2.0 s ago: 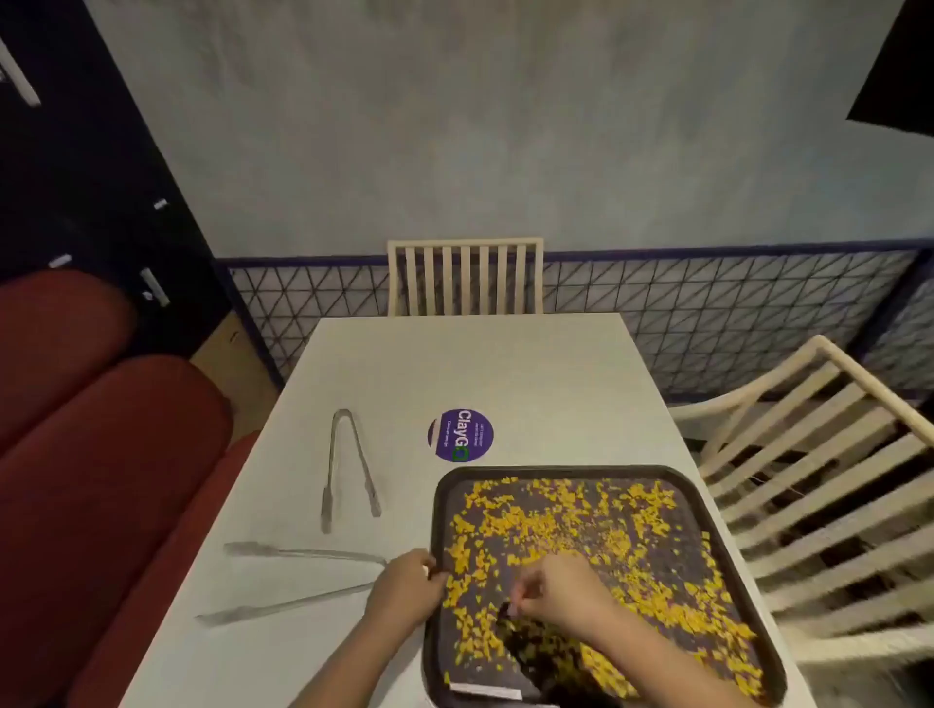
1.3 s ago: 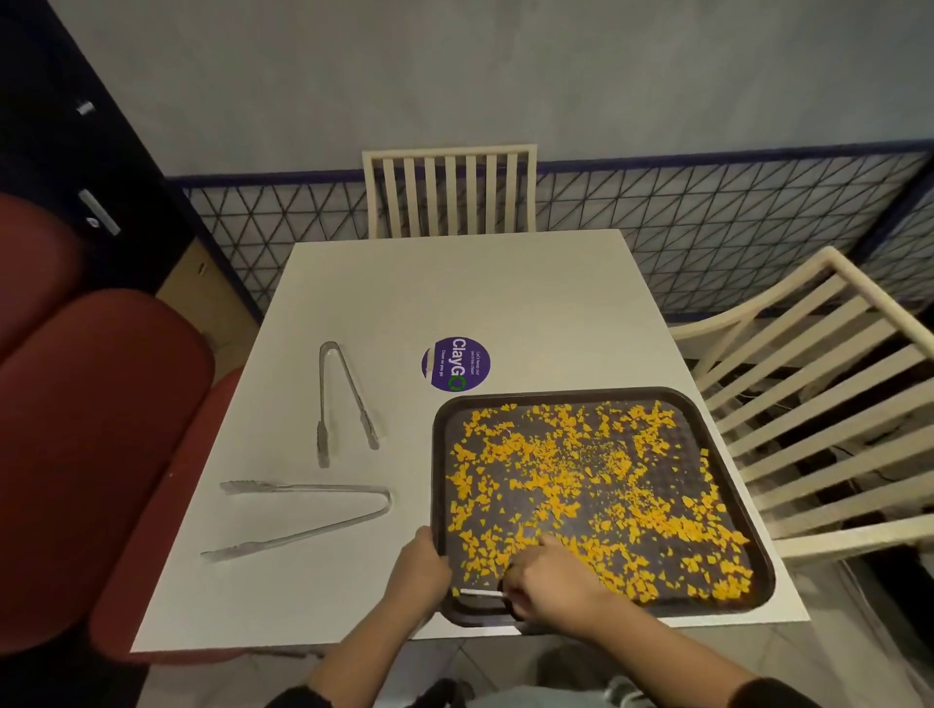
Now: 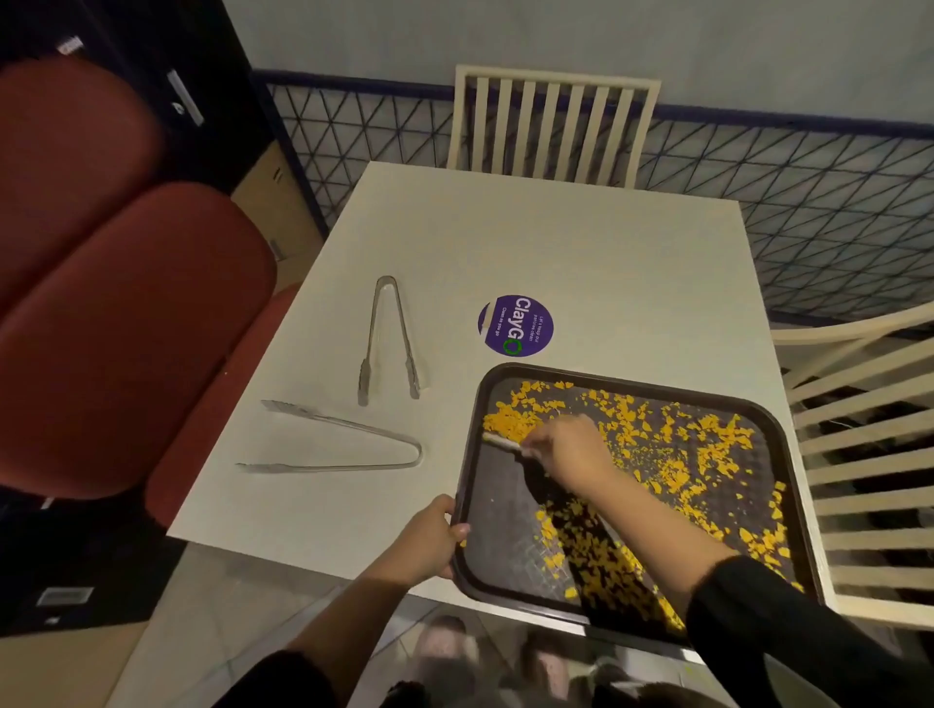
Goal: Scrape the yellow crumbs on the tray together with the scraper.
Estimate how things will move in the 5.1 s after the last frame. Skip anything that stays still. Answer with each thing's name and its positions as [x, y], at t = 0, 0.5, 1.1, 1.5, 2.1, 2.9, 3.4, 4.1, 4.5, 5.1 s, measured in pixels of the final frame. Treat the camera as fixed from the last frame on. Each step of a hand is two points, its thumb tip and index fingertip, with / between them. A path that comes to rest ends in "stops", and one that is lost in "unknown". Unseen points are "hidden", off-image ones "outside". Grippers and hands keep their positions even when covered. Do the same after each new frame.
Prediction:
small white stick scraper: [511, 445] [501, 500] [580, 604] [568, 506] [519, 471] [602, 579] [617, 604] [672, 630] [670, 618] [612, 500]
yellow crumbs: [630, 479] [637, 485] [637, 485] [642, 483] [642, 484] [641, 481] [640, 484] [639, 483] [636, 483] [624, 459]
right hand: [527, 445]/[519, 449] [514, 500]/[505, 497] [596, 610]/[587, 619] [587, 521]/[578, 515] [532, 472]/[527, 475] [624, 601]/[621, 597] [630, 604]/[625, 604] [689, 634]/[694, 652] [681, 614]/[676, 619] [625, 505]/[620, 507]

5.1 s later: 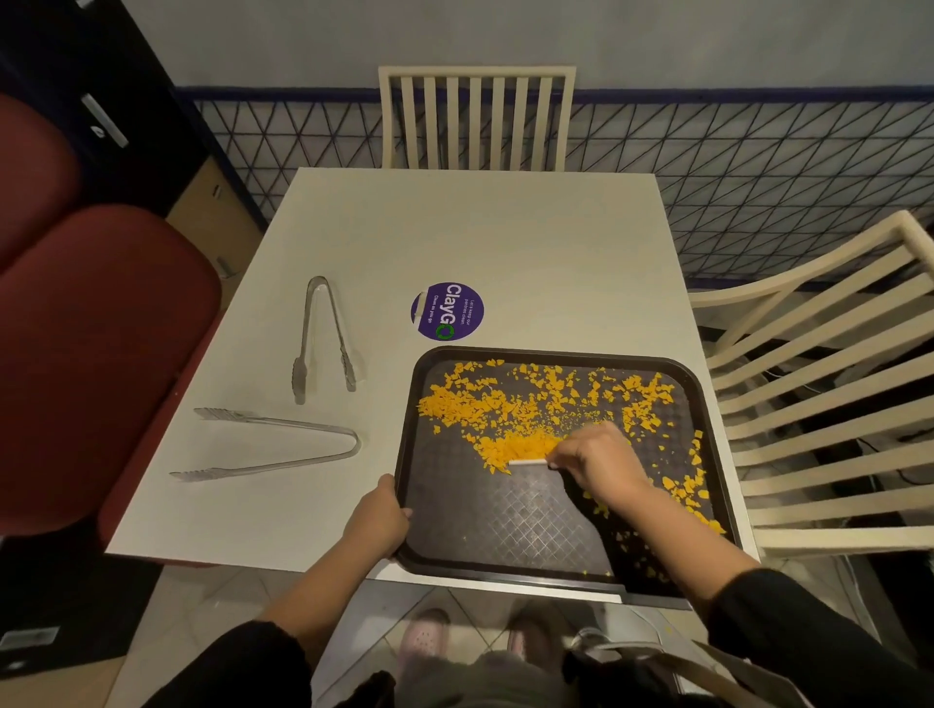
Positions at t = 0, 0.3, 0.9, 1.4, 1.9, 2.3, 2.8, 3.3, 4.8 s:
small white stick scraper: [537, 461] [515, 417] [501, 429] [521, 514] [553, 560] [599, 546] [612, 561] [611, 571] [635, 562]
yellow crumbs: [555, 425] [546, 408] [544, 403] [577, 426] stops
right hand: [554, 467]/[550, 469] [533, 413]/[525, 416] [518, 427]/[514, 433] [536, 514]/[532, 515] [574, 564]/[569, 577] [622, 547]/[613, 551] [639, 553]/[627, 556] [639, 567]/[626, 577] [663, 566]/[662, 581]

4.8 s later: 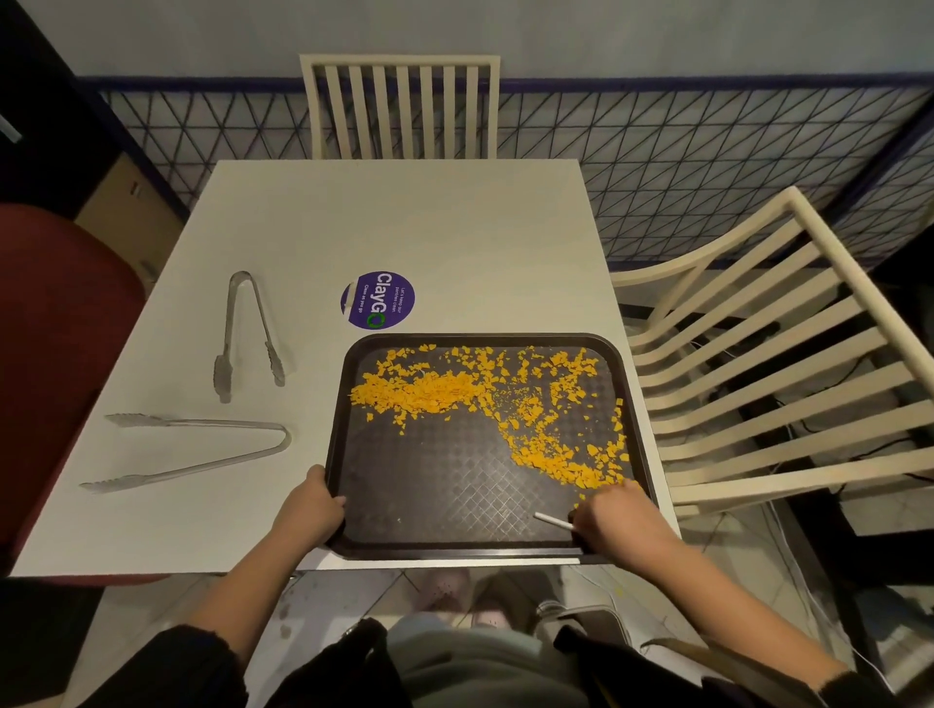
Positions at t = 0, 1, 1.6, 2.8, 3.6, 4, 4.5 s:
small white stick scraper: [562, 524] [567, 521] [584, 462] [580, 411] [606, 491] [590, 410] [562, 492]
yellow crumbs: [504, 404] [506, 406] [495, 403] [484, 399] [488, 399] [482, 397] [481, 389]
right hand: [587, 525]/[586, 539] [591, 521]/[583, 531] [610, 457]/[598, 463] [607, 408]/[594, 413] [660, 524]/[641, 515] [617, 408]/[607, 413] [588, 477]/[576, 487]

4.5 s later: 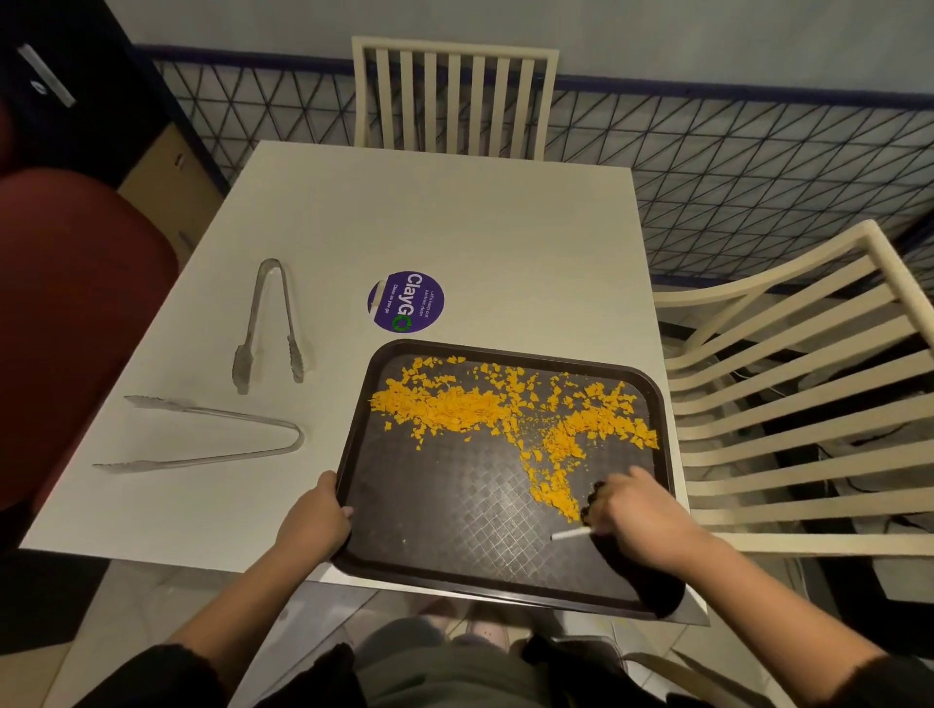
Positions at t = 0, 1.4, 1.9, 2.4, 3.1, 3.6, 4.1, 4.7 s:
small white stick scraper: [579, 531] [521, 486] [513, 491] [550, 436] [650, 438] [600, 398] [630, 406] [561, 392]
yellow crumbs: [508, 418] [508, 418] [508, 418] [506, 407] [505, 407] [487, 403] [486, 405] [463, 402]
right hand: [609, 519]/[594, 527] [540, 485]/[538, 489] [537, 485]/[535, 488] [563, 445]/[566, 449] [662, 476]/[653, 467] [611, 421]/[607, 424] [634, 427]/[631, 428] [566, 406]/[568, 413]

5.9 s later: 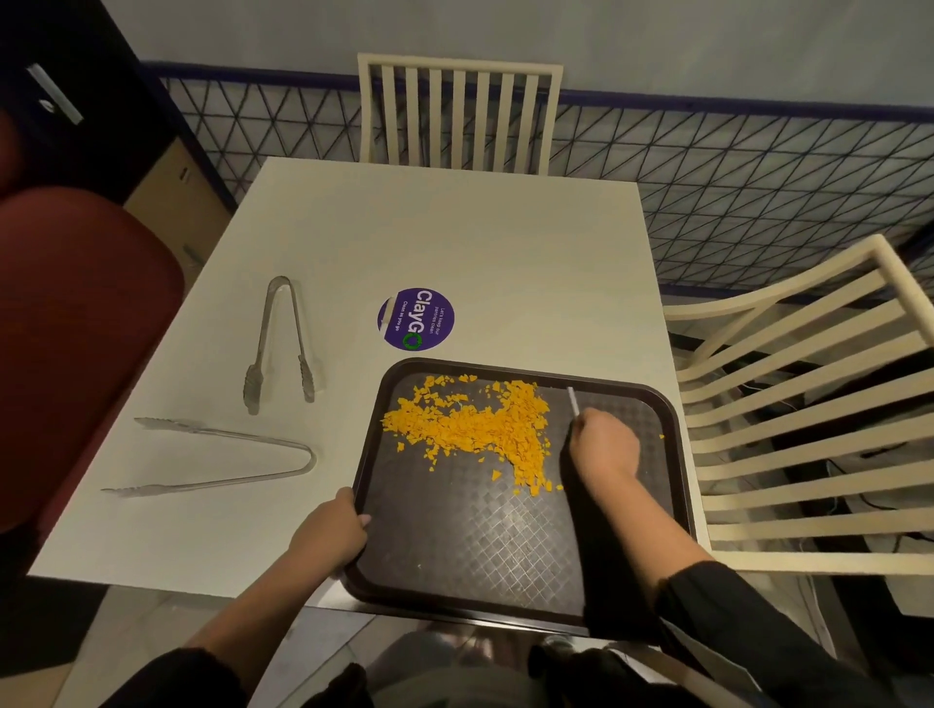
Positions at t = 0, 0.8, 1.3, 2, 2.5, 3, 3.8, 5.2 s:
small white stick scraper: [576, 409] [672, 472] [667, 434] [523, 404] [528, 404] [621, 472] [506, 414] [472, 411]
yellow crumbs: [474, 425] [474, 425] [474, 425] [467, 422] [463, 424] [466, 427] [447, 417] [430, 417]
right hand: [583, 423]/[582, 430] [681, 493]/[674, 498] [668, 453]/[666, 462] [536, 418]/[533, 422] [533, 416]/[535, 421] [623, 486]/[626, 493] [510, 425]/[516, 433] [478, 428]/[481, 435]

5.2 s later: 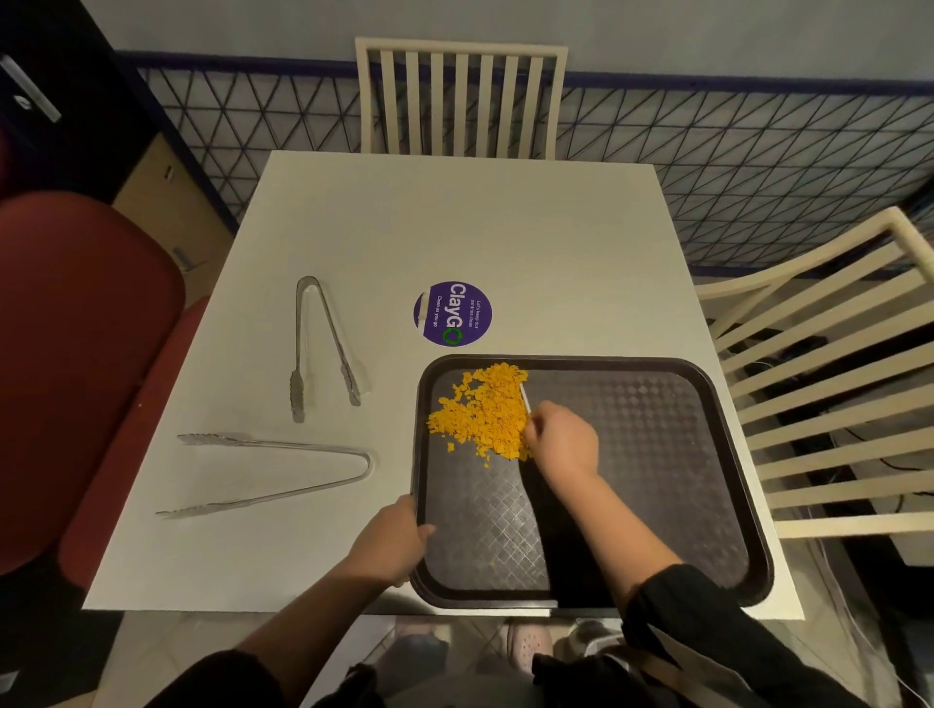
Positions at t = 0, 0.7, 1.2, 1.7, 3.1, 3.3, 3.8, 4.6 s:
small white stick scraper: [527, 404] [526, 436] [500, 460] [461, 429] [563, 498] [530, 461] [611, 436] [549, 389]
yellow crumbs: [483, 413] [485, 413] [484, 413] [475, 394] [481, 399] stops
right hand: [536, 421]/[537, 427] [530, 452]/[529, 462] [517, 473]/[519, 475] [485, 443]/[483, 440] [588, 493]/[584, 496] [553, 463]/[550, 463] [623, 448]/[624, 457] [550, 396]/[555, 404]

